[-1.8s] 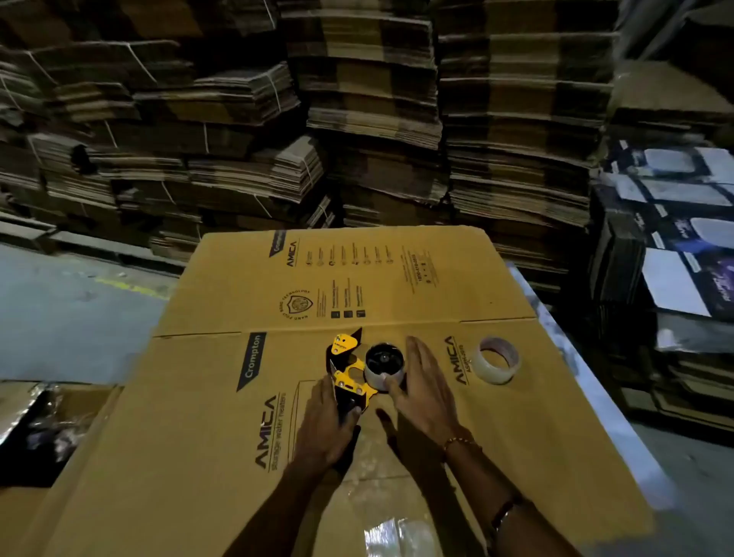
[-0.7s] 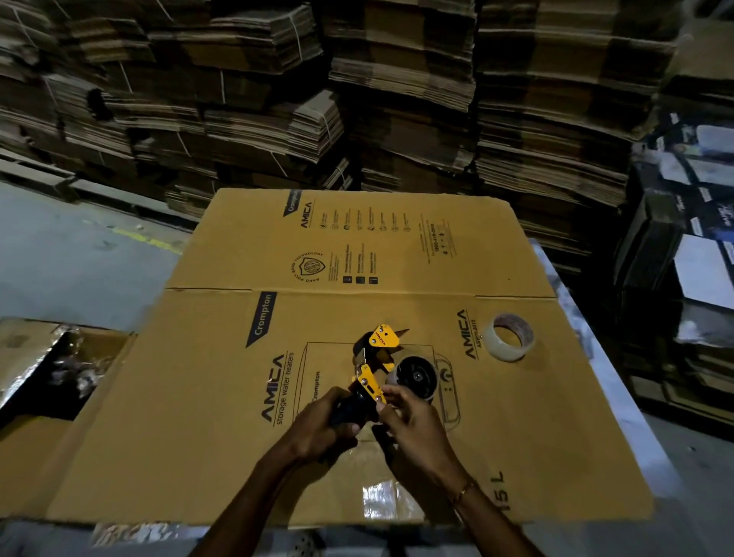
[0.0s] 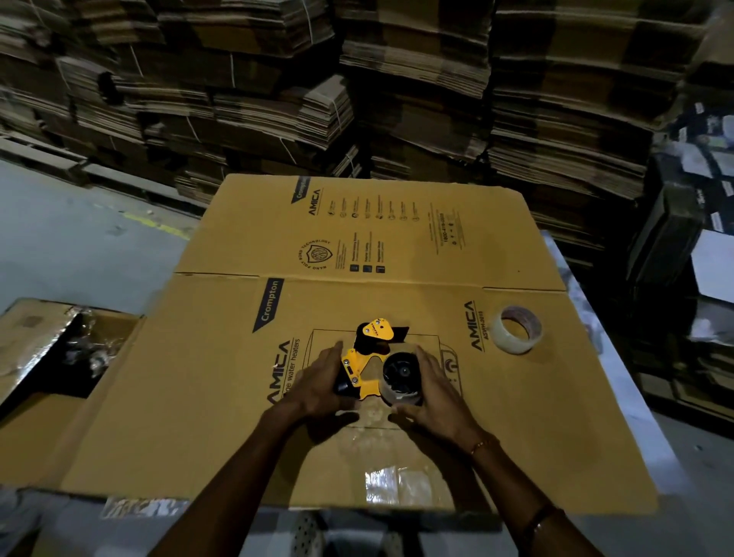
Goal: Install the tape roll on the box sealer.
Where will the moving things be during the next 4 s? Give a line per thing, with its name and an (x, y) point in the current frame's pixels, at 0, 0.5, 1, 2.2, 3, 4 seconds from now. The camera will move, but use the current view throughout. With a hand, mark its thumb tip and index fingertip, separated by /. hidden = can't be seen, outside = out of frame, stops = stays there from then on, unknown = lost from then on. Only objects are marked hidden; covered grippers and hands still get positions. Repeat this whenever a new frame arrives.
yellow and black tape dispenser: (367, 366) (368, 366) (377, 367) (376, 361) (374, 370) (377, 391)
thin, nearly used tape roll: (401, 380) (402, 382) (417, 380) (407, 386) (403, 405) (400, 423)
left hand: (357, 406)/(337, 340) (362, 392)/(357, 345) (381, 389)/(367, 341) (372, 378)/(351, 347) (367, 385)/(355, 345) (398, 425)/(388, 376)
right hand: (390, 406)/(414, 342) (384, 403)/(408, 356) (399, 401)/(423, 354) (393, 415)/(422, 347) (390, 436)/(409, 371) (382, 452)/(417, 378)

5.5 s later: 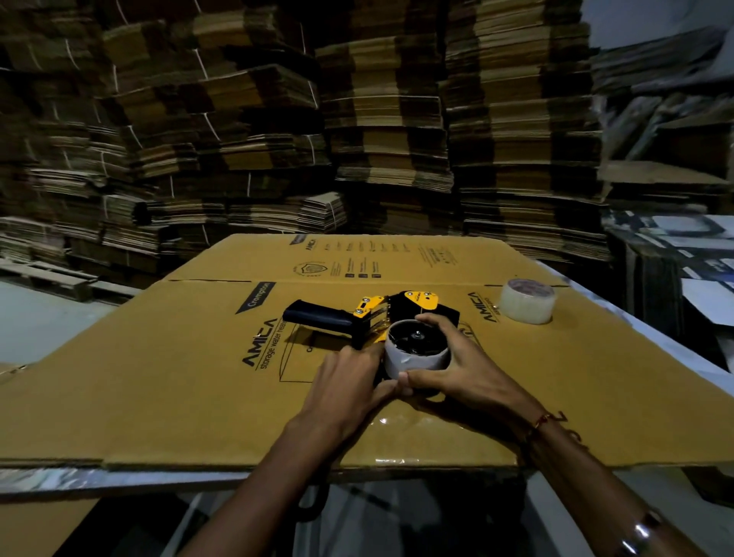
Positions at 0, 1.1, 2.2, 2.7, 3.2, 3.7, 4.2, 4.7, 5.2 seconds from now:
yellow and black tape dispenser: (381, 319) (382, 319) (385, 320) (390, 319) (393, 314) (397, 318) stops
left hand: (411, 380)/(389, 338) (408, 381)/(391, 353) (428, 392)/(404, 325) (432, 405)/(413, 319) (432, 405)/(414, 327) (435, 401)/(412, 331) (422, 403)/(411, 329) (427, 406)/(411, 335) (435, 402)/(411, 333)
right hand: (400, 381)/(412, 317) (394, 383)/(429, 298) (405, 382)/(410, 318) (409, 390)/(409, 321) (411, 393)/(413, 318) (404, 383)/(421, 307) (396, 386)/(421, 321) (405, 392)/(419, 324) (394, 381)/(434, 307)

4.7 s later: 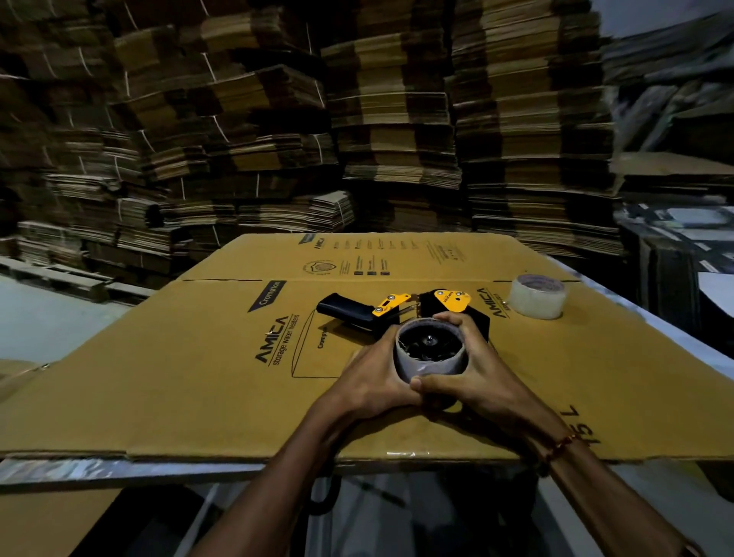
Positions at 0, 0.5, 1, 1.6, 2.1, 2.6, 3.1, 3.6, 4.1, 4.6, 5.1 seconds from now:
left hand: (437, 400)/(420, 331) (444, 396)/(420, 328) (438, 391)/(420, 327) (435, 389)/(416, 315) (440, 390)/(415, 320) (442, 390)/(415, 319) (440, 391)/(415, 317) (442, 392)/(416, 320) (442, 395)/(416, 319) (445, 392)/(414, 318) (446, 395)/(414, 326)
right hand: (415, 386)/(428, 320) (404, 376)/(442, 303) (409, 374)/(433, 313) (396, 360)/(426, 309) (398, 370)/(424, 308) (400, 361)/(415, 314) (397, 361)/(411, 310) (394, 363)/(437, 296) (402, 366)/(425, 311) (396, 353)/(446, 298) (397, 353)/(432, 309)

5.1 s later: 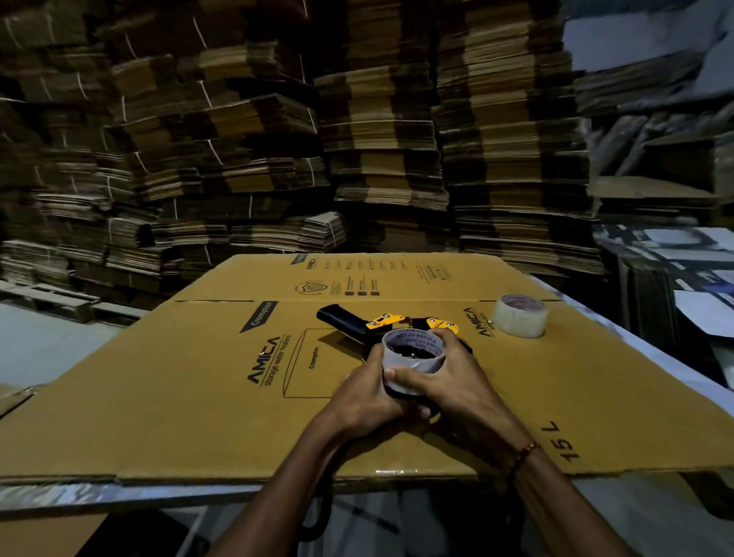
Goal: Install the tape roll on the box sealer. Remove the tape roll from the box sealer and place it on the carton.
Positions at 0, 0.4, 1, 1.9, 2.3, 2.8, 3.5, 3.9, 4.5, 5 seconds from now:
yellow and black tape dispenser: (397, 326) (394, 324) (383, 330) (386, 337) (377, 329) (371, 318) (376, 306) stops
thin, nearly used tape roll: (414, 358) (415, 356) (421, 346) (522, 341) (503, 370) stops
full clear tape roll: (521, 316) (521, 316) (521, 316) (521, 316) (521, 316) (521, 316) (522, 314) (524, 309) (459, 316) (437, 344)
left hand: (433, 414)/(402, 346) (431, 414)/(405, 344) (432, 409)/(403, 340) (430, 401)/(391, 342) (417, 390)/(382, 332) (415, 369)/(378, 316) (416, 347)/(378, 297) (420, 319)/(402, 298) (433, 290)/(449, 298) (409, 315)/(411, 304)
right hand: (386, 372)/(419, 330) (388, 379)/(419, 330) (399, 347)/(421, 330) (492, 343)/(526, 316) (481, 376)/(520, 334) (533, 330)/(557, 317) (517, 331)/(532, 302) (507, 316)/(533, 295) (468, 331)/(477, 285) (432, 371)/(449, 319)

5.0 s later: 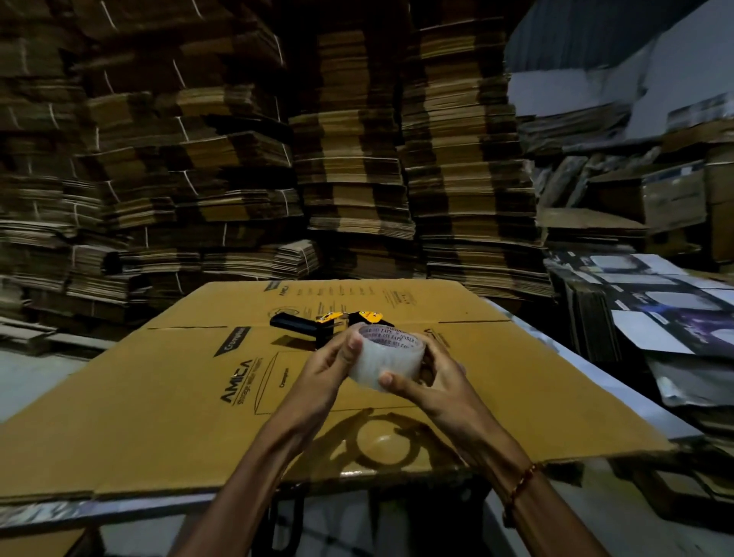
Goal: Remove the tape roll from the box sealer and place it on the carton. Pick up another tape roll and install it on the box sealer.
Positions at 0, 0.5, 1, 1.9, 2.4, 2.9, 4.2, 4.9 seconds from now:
yellow and black tape dispenser: (335, 327) (335, 327) (335, 327) (335, 327) (335, 327) (335, 327) (335, 344) (343, 349)
full clear tape roll: (385, 357) (383, 364) (381, 366) (380, 357) (376, 380) (382, 384) (380, 343) (397, 341)
left hand: (361, 333)/(367, 324) (352, 339)/(365, 329) (381, 366)/(373, 337) (359, 367)/(351, 334) (376, 377)/(367, 354) (360, 351)/(357, 336) (381, 385)/(353, 341) (371, 398)/(347, 348)
right hand: (381, 380)/(397, 336) (381, 379)/(397, 341) (380, 385)/(382, 354) (365, 375)/(404, 328) (385, 385)/(384, 361) (383, 398)/(388, 363) (376, 322)/(376, 343) (418, 314)/(374, 358)

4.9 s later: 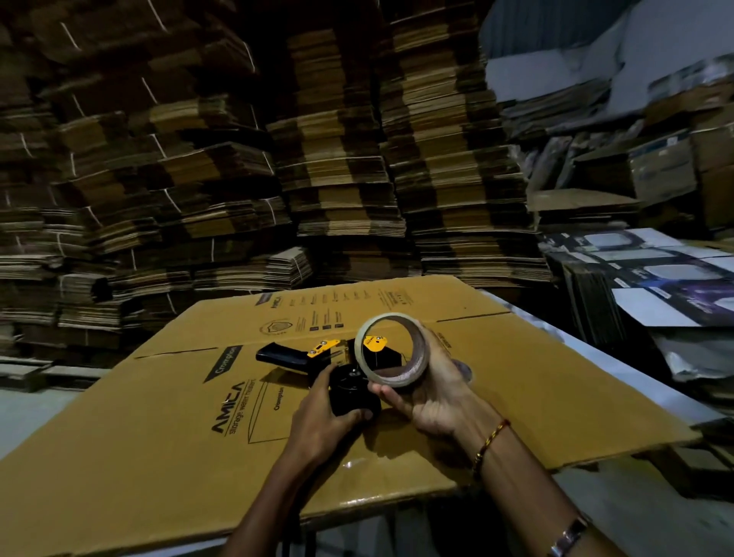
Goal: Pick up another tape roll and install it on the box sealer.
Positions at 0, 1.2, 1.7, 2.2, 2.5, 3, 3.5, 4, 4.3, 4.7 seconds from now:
yellow and black tape dispenser: (337, 363) (320, 363) (314, 365) (317, 366) (317, 367) (318, 365) (322, 363) stops
full clear tape roll: (392, 350) (353, 378) (352, 376) (356, 379) (357, 380) (351, 385) stops
left hand: (371, 412)/(341, 361) (364, 421)/(340, 361) (367, 429)/(337, 364) stops
right hand: (412, 320)/(371, 370) (333, 422)/(372, 332) (338, 412)/(356, 341) (342, 418)/(363, 348) (344, 415)/(364, 351) (340, 426)/(356, 351) (341, 421)/(363, 354) (340, 424)/(358, 349) (343, 418)/(357, 349) (339, 423)/(361, 352)

